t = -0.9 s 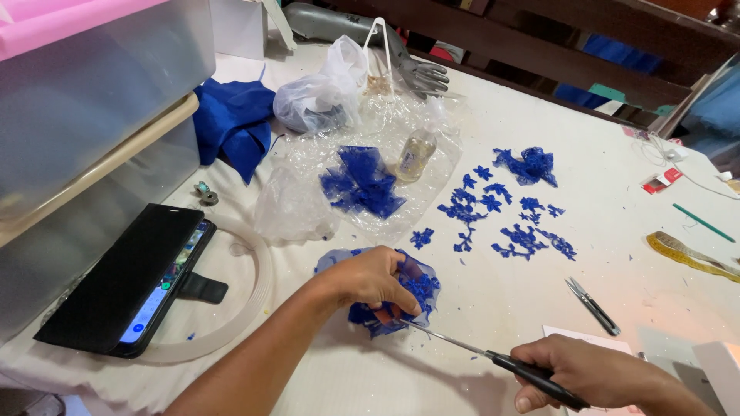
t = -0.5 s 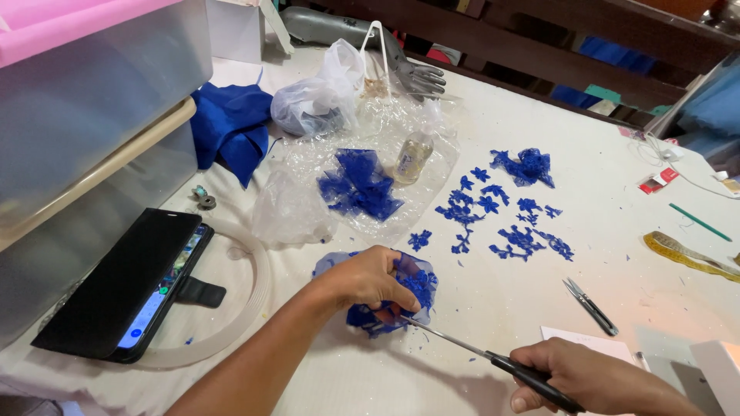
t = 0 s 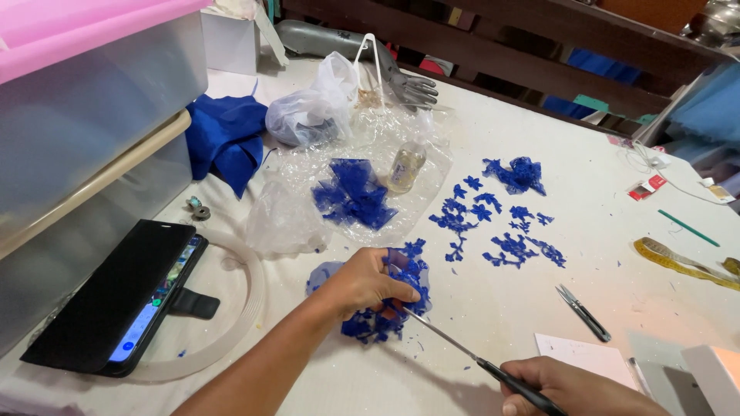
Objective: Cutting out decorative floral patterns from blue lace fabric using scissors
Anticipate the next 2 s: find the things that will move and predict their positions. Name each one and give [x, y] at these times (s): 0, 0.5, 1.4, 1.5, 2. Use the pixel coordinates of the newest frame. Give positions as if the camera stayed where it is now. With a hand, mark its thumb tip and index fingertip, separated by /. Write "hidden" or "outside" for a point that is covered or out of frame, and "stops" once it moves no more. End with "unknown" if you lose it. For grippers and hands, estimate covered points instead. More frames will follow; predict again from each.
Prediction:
left hand: [420, 296]/[411, 275] [420, 286]/[408, 261] stops
right hand: [493, 401]/[518, 408] [481, 399]/[509, 404] [479, 396]/[506, 404] [480, 400]/[504, 406] [478, 397]/[494, 402]

